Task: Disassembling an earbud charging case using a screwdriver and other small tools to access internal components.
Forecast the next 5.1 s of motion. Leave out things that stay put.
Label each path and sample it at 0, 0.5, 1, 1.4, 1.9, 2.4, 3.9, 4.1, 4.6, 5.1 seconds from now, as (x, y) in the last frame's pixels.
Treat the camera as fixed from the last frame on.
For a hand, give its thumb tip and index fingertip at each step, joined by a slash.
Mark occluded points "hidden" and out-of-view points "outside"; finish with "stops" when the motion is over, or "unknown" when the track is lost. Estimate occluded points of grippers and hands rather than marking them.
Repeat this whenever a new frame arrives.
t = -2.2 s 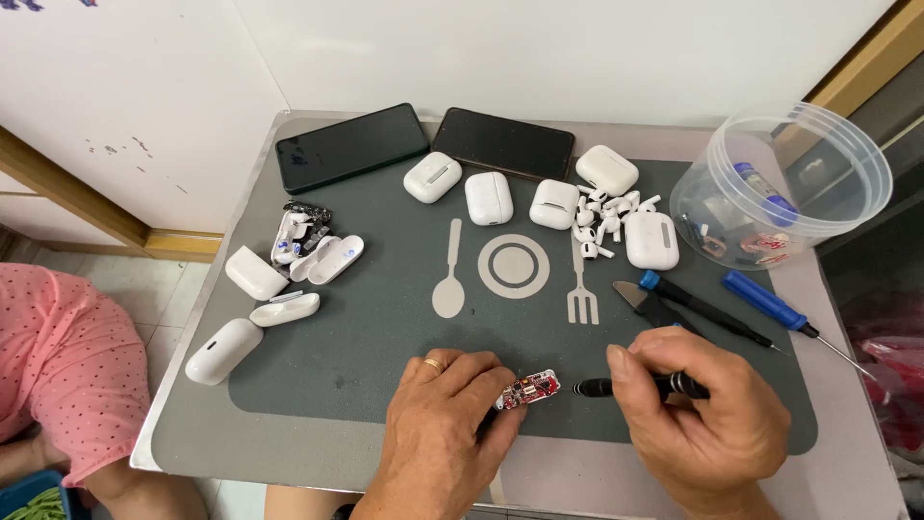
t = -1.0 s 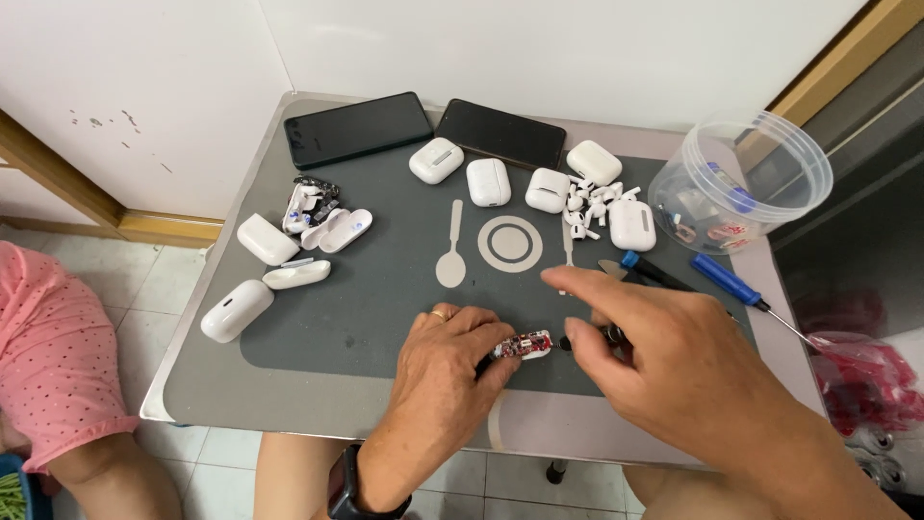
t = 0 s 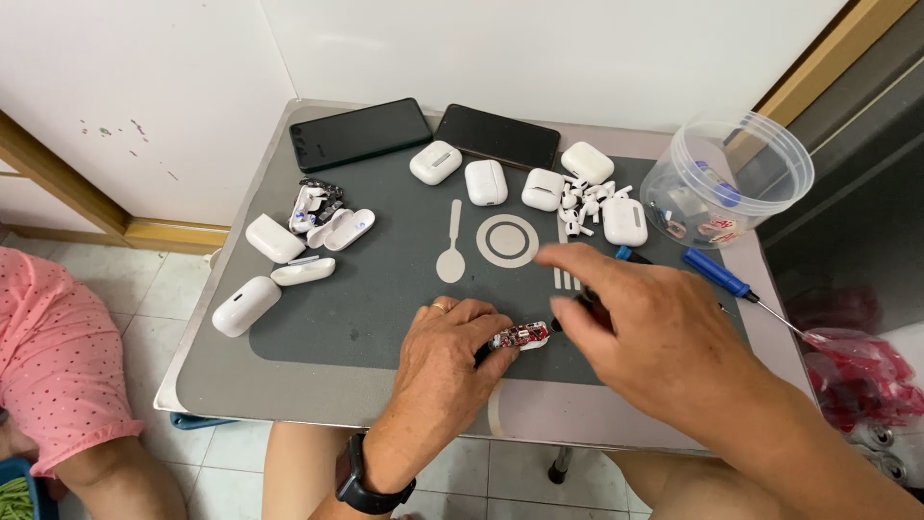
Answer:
right hand: (571, 309)/(545, 265) (564, 300)/(556, 258) (562, 302)/(564, 273) (581, 328)/(540, 232) (585, 323)/(548, 228) (576, 322)/(551, 234) (555, 308)/(554, 259) (572, 320)/(535, 251) (575, 330)/(535, 260) (569, 317)/(551, 265)

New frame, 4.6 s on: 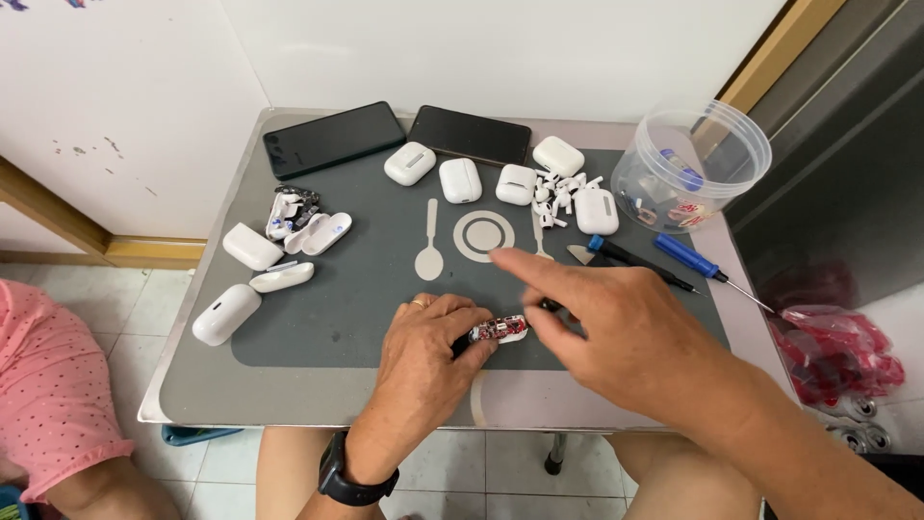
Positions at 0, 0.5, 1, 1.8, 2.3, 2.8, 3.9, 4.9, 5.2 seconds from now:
left hand: (489, 348)/(494, 326) (488, 351)/(496, 328) (491, 350)/(494, 326) (489, 348)/(495, 323) (488, 348)/(493, 325) (485, 351)/(491, 325) (486, 350)/(493, 322) (511, 354)/(513, 310) (525, 337)/(531, 325)
right hand: (545, 318)/(501, 254) (539, 306)/(517, 257) (538, 315)/(513, 269) (545, 304)/(517, 257) (538, 295)/(527, 269) (529, 299)/(525, 266) (529, 290)/(526, 255) (542, 304)/(521, 251) (562, 319)/(520, 255)

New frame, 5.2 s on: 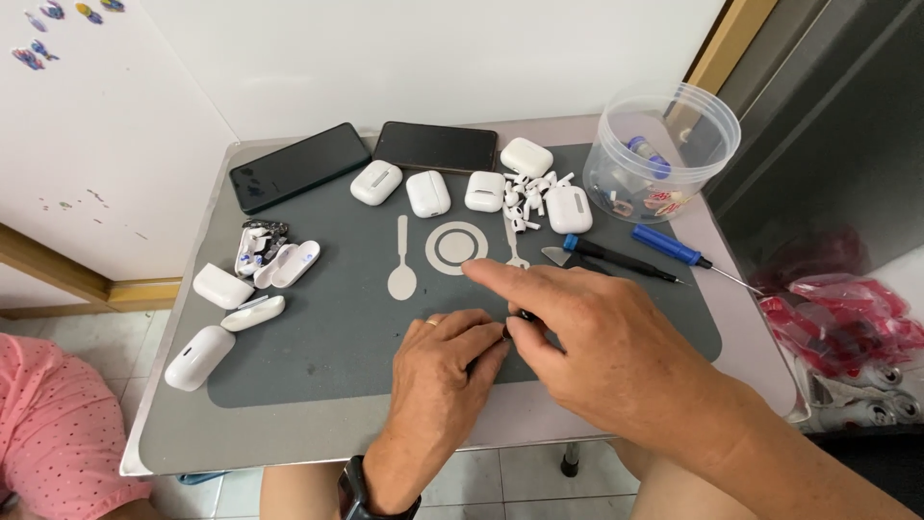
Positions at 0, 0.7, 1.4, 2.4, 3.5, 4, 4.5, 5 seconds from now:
black precision screwdriver: (528, 316) (612, 328) (614, 339) (614, 339) (611, 341) (613, 341) (613, 338) (608, 327)
left hand: (503, 350)/(507, 336) (426, 302)/(429, 300) (437, 259)/(436, 257) (415, 298)/(414, 304) (434, 249)/(438, 259) (415, 299)/(420, 300) (452, 247)/(440, 256) (454, 389)/(433, 322)
right hand: (527, 332)/(474, 272) (637, 310)/(637, 288) (638, 320)/(643, 295) (639, 320)/(645, 296) (633, 322)/(641, 294) (637, 326)/(646, 296) (637, 322)/(643, 295) (620, 319)/(638, 286)

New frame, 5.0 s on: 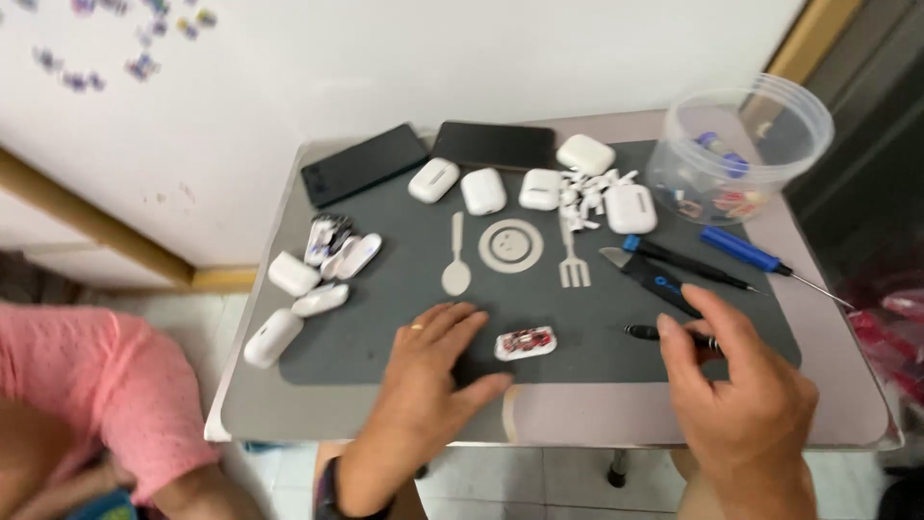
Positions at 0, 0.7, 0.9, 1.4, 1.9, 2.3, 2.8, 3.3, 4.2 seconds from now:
black precision screwdriver: (667, 335) (563, 357) (561, 356) (562, 358) (561, 358) (561, 358) (558, 358) (559, 357) (548, 357)
left hand: (503, 387)/(485, 319) (501, 377)/(506, 348) stops
right hand: (680, 328)/(703, 295) (554, 357)/(557, 306) (552, 354)/(557, 304) (552, 358)/(557, 307) (549, 357)/(551, 309) (546, 358)/(546, 307) (544, 354)/(542, 312) (548, 357)/(547, 308) (536, 357)/(526, 317)

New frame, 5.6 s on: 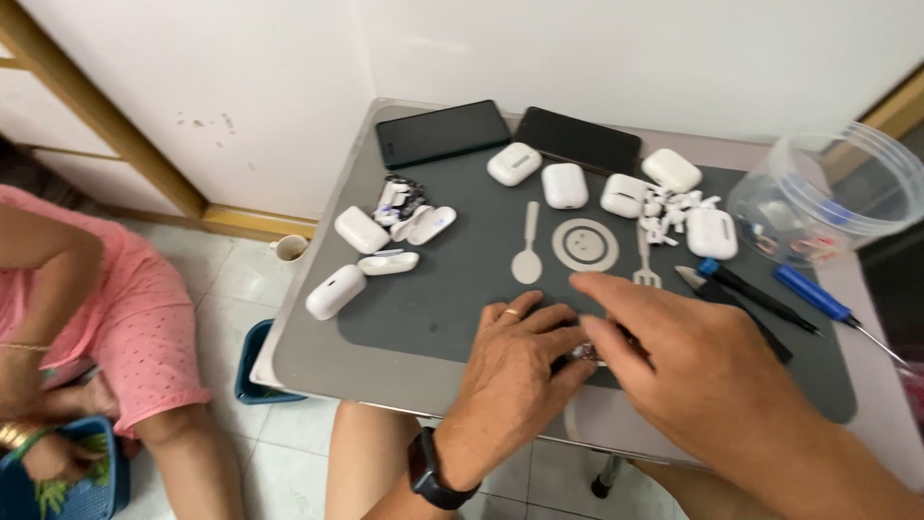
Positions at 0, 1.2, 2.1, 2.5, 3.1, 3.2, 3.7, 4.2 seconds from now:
left hand: (583, 370)/(589, 351) (581, 379)/(595, 346) (579, 378)/(593, 342) (589, 385)/(604, 349) (591, 373)/(599, 359) (589, 371)/(599, 356) (555, 316)/(550, 313) (482, 233)/(489, 211)
right hand: (604, 332)/(587, 280) (610, 349)/(570, 280) (608, 324)/(604, 306) (607, 342)/(592, 283) (621, 347)/(604, 309) (642, 354)/(613, 308) (738, 358)/(752, 329) (716, 371)/(727, 346)

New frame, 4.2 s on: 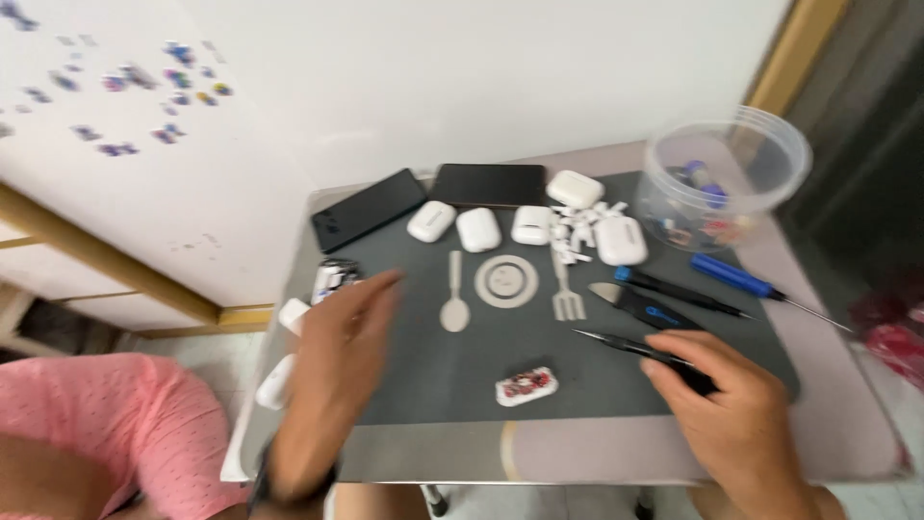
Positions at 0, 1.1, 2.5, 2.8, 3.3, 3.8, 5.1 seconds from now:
black precision screwdriver: (650, 354) (630, 352) (619, 364) stops
white earbud case outer shell: (274, 383) (353, 330) (343, 327) stops
left hand: (391, 301)/(396, 278) (368, 342)/(358, 304) (512, 407)/(512, 374) (506, 416)/(515, 380) (504, 412)/(515, 378) (503, 414)/(509, 380) (509, 417)/(519, 374)
right hand: (653, 372)/(655, 345) (640, 373)/(637, 350) (557, 433)/(549, 345) (543, 417)/(538, 369) (560, 411)/(546, 360) (558, 407)/(537, 361) (548, 423)/(548, 376)

